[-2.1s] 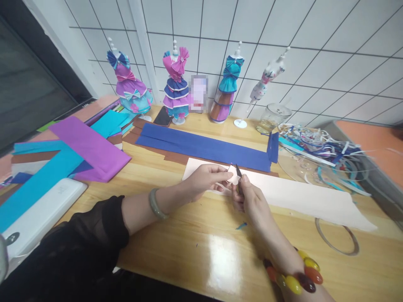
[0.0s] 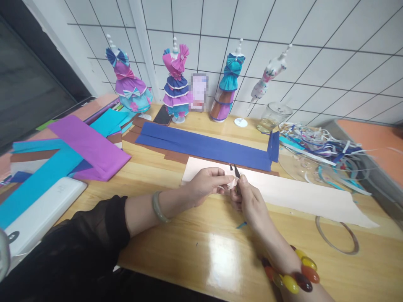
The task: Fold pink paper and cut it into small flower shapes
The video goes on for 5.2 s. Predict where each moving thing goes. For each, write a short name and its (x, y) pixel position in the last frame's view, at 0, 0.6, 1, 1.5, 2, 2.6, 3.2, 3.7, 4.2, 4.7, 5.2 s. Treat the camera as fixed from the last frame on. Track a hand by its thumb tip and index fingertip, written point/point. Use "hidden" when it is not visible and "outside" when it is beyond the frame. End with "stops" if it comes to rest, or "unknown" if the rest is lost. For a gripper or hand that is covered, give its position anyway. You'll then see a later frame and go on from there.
left hand: (237, 179)/(228, 182) (237, 178)/(226, 182) (237, 179)/(223, 182) (236, 180)/(226, 183) (235, 181)/(224, 183) (229, 182)/(222, 183) (228, 184)/(224, 187) (227, 182)/(223, 185) (236, 173)/(232, 173) (234, 176)/(230, 180) (234, 177)/(230, 180)
right hand: (241, 175)/(238, 197) (242, 175)/(240, 199) (242, 176)/(241, 199) (242, 177)/(239, 200) (241, 178)/(241, 201) (238, 179)/(235, 199) (238, 180)/(236, 200) (237, 181)/(234, 199) (244, 174)/(237, 193) (243, 175)/(233, 191) (241, 175)/(234, 193)

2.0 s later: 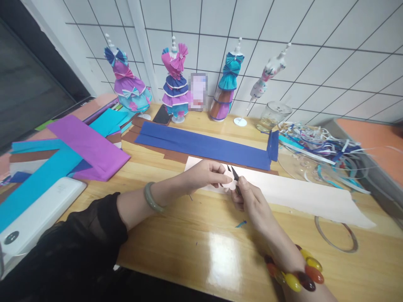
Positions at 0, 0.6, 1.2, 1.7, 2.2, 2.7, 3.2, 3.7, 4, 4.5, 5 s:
small pale pink paper flower: (230, 180) (227, 181) (226, 182) (225, 182) (230, 171) stops
left hand: (235, 180)/(224, 183) (228, 181)/(221, 182) (227, 183)/(223, 186) (226, 182)/(222, 184) (235, 173)/(232, 172) (234, 175)/(229, 179) (233, 176)/(229, 180) (233, 177)/(229, 181) stops
right hand: (240, 177)/(241, 200) (237, 178)/(234, 198) (237, 180)/(235, 199) (237, 180)/(233, 198) (243, 173)/(236, 192) (242, 174)/(232, 190) (240, 175)/(233, 192) (240, 175)/(233, 194) stops

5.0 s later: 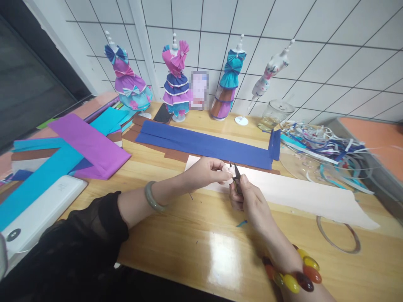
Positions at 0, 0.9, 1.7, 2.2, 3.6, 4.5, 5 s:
small black thread snips: (237, 179) (238, 179) (236, 179) (237, 179) (235, 180) (245, 180) (249, 177)
small pale pink paper flower: (229, 171) (229, 171) (226, 171) (228, 172) (226, 170) (228, 184) (231, 179)
left hand: (233, 176)/(227, 181) (233, 176)/(228, 180) (233, 177)/(227, 180) (234, 177)/(226, 181) (231, 172)/(224, 174) (230, 187)/(225, 191) (234, 181)/(230, 183)
right hand: (241, 174)/(235, 195) (242, 175)/(235, 195) (240, 177)/(233, 197) (240, 175)/(234, 196) (239, 176)/(230, 195) (231, 182)/(243, 198) (236, 176)/(240, 189)

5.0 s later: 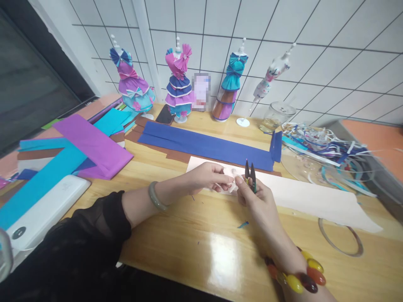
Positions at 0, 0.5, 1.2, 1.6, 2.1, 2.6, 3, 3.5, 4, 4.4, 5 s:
small black thread snips: (251, 179) (249, 179) (247, 181) (250, 180) (238, 184) (238, 186) (240, 185) (241, 182) stops
small pale pink paper flower: (232, 180) (231, 176) (232, 174) (231, 174) (225, 159) (230, 168) stops
left hand: (236, 182)/(231, 184) (232, 179)/(231, 180) (232, 179)/(226, 181) (230, 178)/(225, 182) (229, 163)/(230, 164) (233, 174)/(230, 180) (233, 175)/(231, 180) (236, 176)/(229, 179) stops
right hand: (237, 177)/(242, 190) (233, 182)/(238, 189) (231, 183)/(239, 189) (232, 182)/(236, 182) (243, 177)/(228, 192) (242, 177)/(229, 190) (245, 176)/(231, 190) (244, 175)/(233, 193) (245, 176)/(233, 193) stops

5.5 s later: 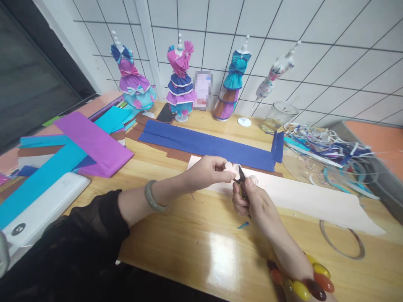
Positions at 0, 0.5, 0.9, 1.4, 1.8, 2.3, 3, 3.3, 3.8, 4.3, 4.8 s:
left hand: (237, 176)/(230, 179) (238, 178)/(232, 179) (237, 176)/(228, 177) (236, 175)/(228, 177) (236, 176)/(227, 177) (233, 176)/(228, 177) (232, 175)/(223, 177) (230, 175)/(218, 176) (229, 176)/(218, 177) (229, 178)/(216, 178) (230, 171)/(228, 177)
right hand: (245, 177)/(237, 195) (245, 178)/(237, 196) (245, 178)/(237, 196) (244, 179)/(239, 198) (242, 179)/(239, 199) (242, 181)/(238, 199) (240, 182)/(238, 199) (240, 182)/(239, 200) (239, 183)/(239, 200) (237, 184)/(239, 202) (240, 181)/(240, 200)

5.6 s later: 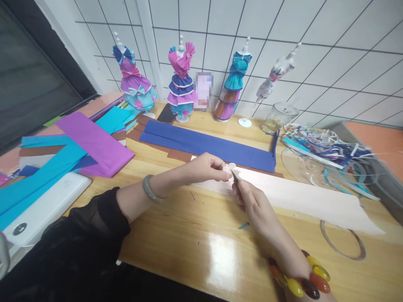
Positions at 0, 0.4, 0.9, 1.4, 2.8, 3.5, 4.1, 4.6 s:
small black thread snips: (237, 182) (237, 182) (239, 182) (257, 179) (256, 178) (257, 177) (257, 177) (240, 184)
small pale pink paper flower: (230, 171) (230, 171) (228, 162) (234, 174) (232, 178) (233, 182) (232, 179) (226, 163)
left hand: (233, 176)/(228, 180) (233, 178)/(229, 181) (230, 165)/(229, 169) (236, 178)/(235, 182) (236, 179)/(231, 182) (240, 179)/(236, 185) (237, 177)/(229, 181) (230, 162)/(226, 166)
right hand: (239, 182)/(236, 197) (239, 182)/(237, 198) (243, 181)/(237, 196) (242, 180)/(240, 183) (240, 180)/(239, 186) (239, 180)/(243, 188) (240, 178)/(242, 186) (246, 177)/(232, 192)

